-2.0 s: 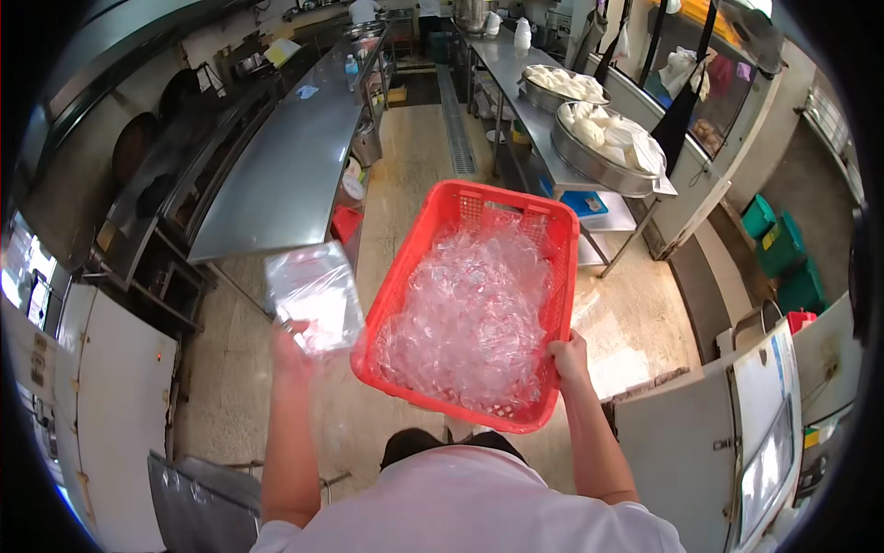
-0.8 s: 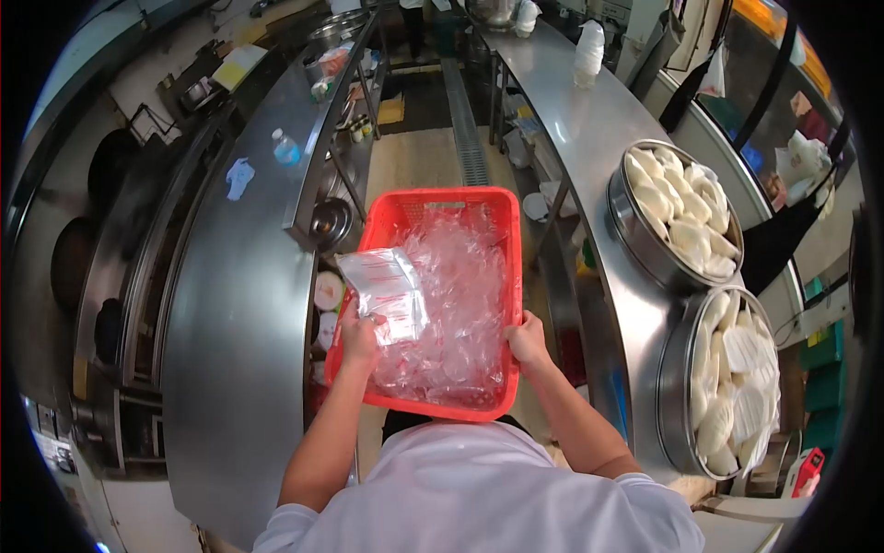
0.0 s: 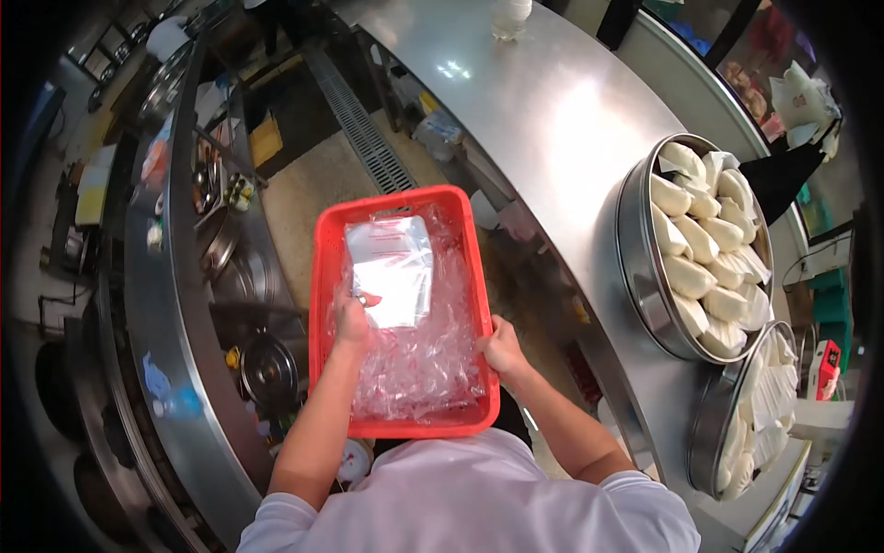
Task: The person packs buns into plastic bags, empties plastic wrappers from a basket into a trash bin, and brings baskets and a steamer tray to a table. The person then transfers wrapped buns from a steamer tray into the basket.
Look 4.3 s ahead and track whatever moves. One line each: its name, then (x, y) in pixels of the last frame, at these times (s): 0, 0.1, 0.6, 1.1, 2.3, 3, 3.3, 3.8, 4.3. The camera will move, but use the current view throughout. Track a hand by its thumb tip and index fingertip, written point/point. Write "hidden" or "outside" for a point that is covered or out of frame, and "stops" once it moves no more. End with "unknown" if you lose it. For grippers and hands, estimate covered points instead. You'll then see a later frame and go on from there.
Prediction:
red plastic basket: (401, 312) (405, 299) (411, 261) (373, 227) (251, 56) (235, 22) (233, 21) (222, 8) (228, 6)
flat stack of clear plastic bags: (391, 271) (424, 241) (516, 219) (492, 185) hidden hidden hidden hidden hidden
bunch of crumpled clear plastic wrappers: (412, 346) (417, 331) (411, 251) (374, 232) (275, 92) (259, 46) (243, 33) (237, 19) (236, 16)
left hand: (372, 294)/(374, 263) (405, 265)/(408, 237) (518, 195)/(521, 188) (313, 243)/(302, 247) (223, 93)/(221, 93) (218, 46)/(217, 47) (217, 40)/(216, 42) (213, 24)/(211, 26) (215, 20)/(214, 20)
right hand: (479, 344)/(473, 326) (479, 332)/(473, 317) (469, 297)/(467, 288) (440, 251)/(438, 238) (266, 102)/(271, 100) (263, 47)/(264, 46) (245, 33)/(244, 33) (228, 30)/(229, 26) (224, 26)/(222, 30)

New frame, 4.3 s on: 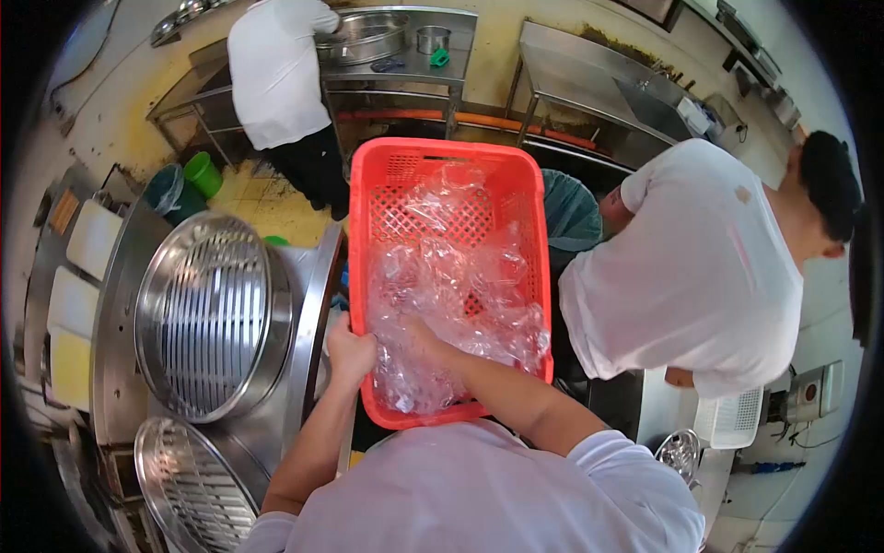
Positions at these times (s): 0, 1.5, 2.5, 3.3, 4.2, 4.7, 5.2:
red plastic basket: (450, 276) (246, 90) (121, 161) (91, 163) (90, 218) (83, 193) (84, 180)
bunch of crumpled clear plastic wrappers: (449, 311) (270, 77) (127, 144) (96, 127) (106, 236) (100, 206) (108, 202)
left hand: (368, 337)/(368, 318) (233, 141)/(221, 139) (120, 184)/(114, 189) (85, 184)/(82, 188) (88, 196)/(80, 210) (89, 189)/(83, 195) (92, 183)/(87, 187)
right hand: (392, 324)/(380, 333) (237, 84)/(233, 91) (107, 142)/(101, 143) (82, 102)/(84, 100) (148, 186)/(155, 184) (101, 150)/(93, 152) (115, 188)/(103, 193)

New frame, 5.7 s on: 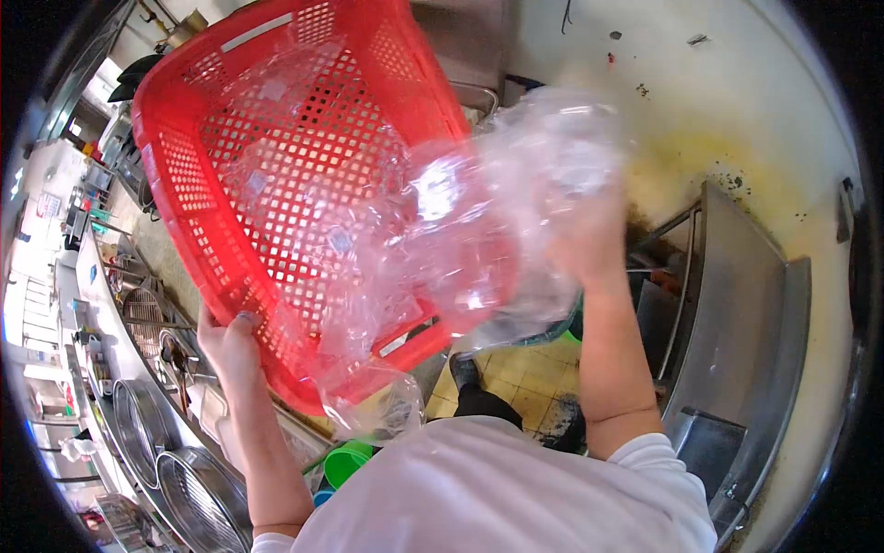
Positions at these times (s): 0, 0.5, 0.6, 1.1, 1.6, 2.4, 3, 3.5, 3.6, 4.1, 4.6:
red plastic basket: (318, 194) (305, 238) (305, 240) (299, 246) (276, 248) (291, 249) (302, 244) (286, 281) (285, 285) (286, 280) (288, 274)
bunch of crumpled clear plastic wrappers: (442, 228) (342, 287) (342, 289) (351, 290) (341, 301) (518, 221) (512, 282) stops
left hand: (248, 318)/(230, 282) (246, 385)/(219, 349) (249, 387)/(219, 350) (249, 385)/(225, 351) (252, 380)/(231, 353) (257, 384)/(236, 355) (263, 382)/(238, 346) (261, 400)/(247, 386) (260, 404)/(247, 390) (264, 406)/(248, 393) (263, 397)/(249, 385)
right hand: (531, 184)/(546, 137) (539, 258)/(551, 251) (552, 236)/(560, 238) (446, 411)/(443, 401) (333, 314)/(323, 249) (560, 190)/(572, 169) (559, 191)/(555, 190) (319, 358)/(294, 319) (317, 380)/(279, 356) (292, 287)/(269, 259) (319, 378)/(297, 337)

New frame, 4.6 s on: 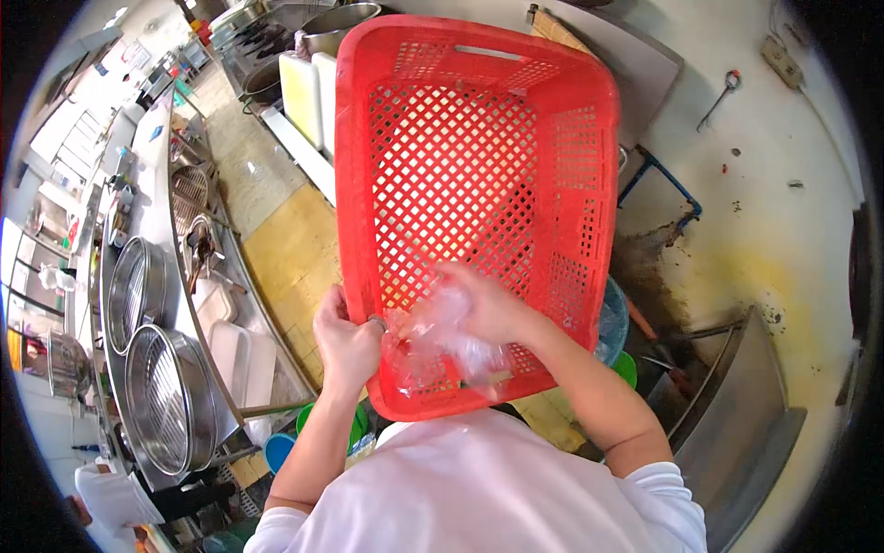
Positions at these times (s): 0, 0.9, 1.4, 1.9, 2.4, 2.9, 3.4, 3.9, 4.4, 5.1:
red plastic basket: (472, 214) (417, 185) (355, 186) (292, 171) (260, 139) (224, 104) (215, 82) (200, 69) (206, 55) (209, 46)
left hand: (374, 315)/(366, 296) (316, 299)/(291, 252) (281, 303)/(264, 261) (239, 256)/(232, 236) (225, 190)/(220, 182) (205, 139)/(201, 139) (197, 107)/(195, 107) (185, 86)/(182, 85) (193, 69)/(191, 68) (199, 57)/(198, 57)
right hand: (443, 320)/(433, 275) (588, 299)/(614, 292) (627, 246)/(625, 247) (444, 124)/(448, 114) (303, 179)/(312, 176) (259, 155)/(265, 154) (225, 75)/(229, 77) (252, 44)/(256, 43) (246, 44)/(252, 44) (230, 39)/(232, 38)

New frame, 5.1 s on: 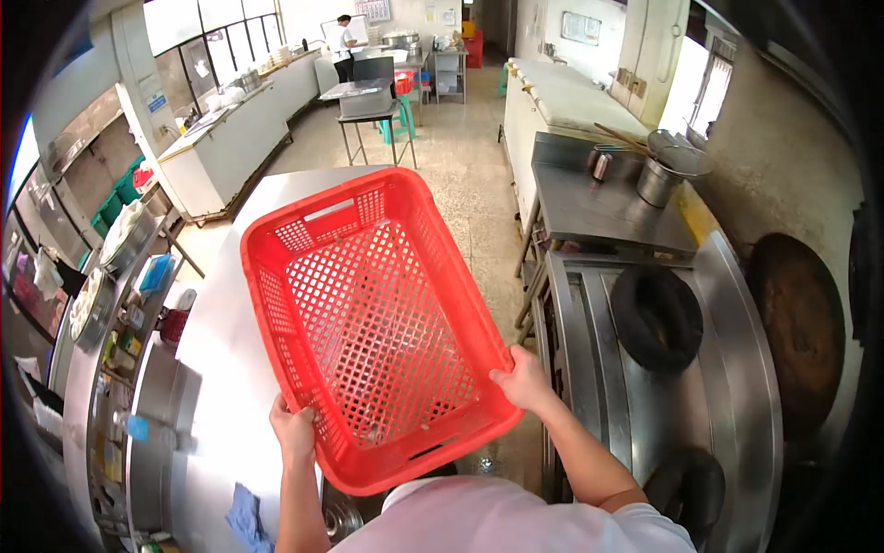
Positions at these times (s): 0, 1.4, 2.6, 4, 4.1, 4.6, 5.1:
red plastic basket: (378, 332) (464, 99) (408, 66) (331, 75) (330, 72) (333, 75) (342, 74)
white plastic basket: (394, 57) (394, 57) (394, 57) (394, 57) (394, 57) (393, 64) (399, 76)
left hand: (309, 411)/(304, 388) (433, 78)/(430, 77) (396, 56)/(393, 57) (322, 65)/(319, 65) stops
right hand: (491, 373)/(502, 363) (489, 79)/(490, 78) (430, 46)/(429, 46) (349, 56)/(350, 56) (346, 50)/(346, 52) (369, 55)/(376, 58) (378, 68)/(380, 70)

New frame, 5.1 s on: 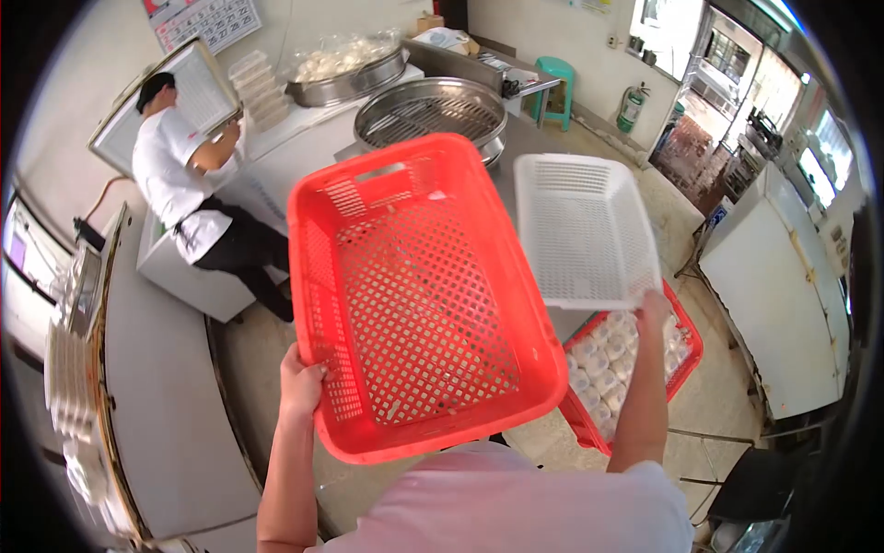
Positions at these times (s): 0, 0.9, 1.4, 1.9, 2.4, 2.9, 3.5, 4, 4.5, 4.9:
red plastic basket: (421, 301) (534, 261) (534, 261) (534, 261) (534, 261) hidden hidden hidden hidden hidden
white plastic basket: (583, 231) (734, 265) (686, 214) (695, 376) outside outside hidden hidden hidden hidden
round metal steamer tray: (431, 119) (431, 119) (427, 81) (459, 48) (759, 326) hidden hidden hidden hidden hidden
left hand: (322, 369)/(322, 342) (399, 158)/(394, 144) (423, 99)/(416, 101) (395, 32)/(391, 43) (547, 88)/(579, 67) unknown
right hand: (647, 288)/(644, 288) (682, 397)/(683, 388) (622, 366)/(628, 359) (559, 465)/(568, 463) outside outside unknown

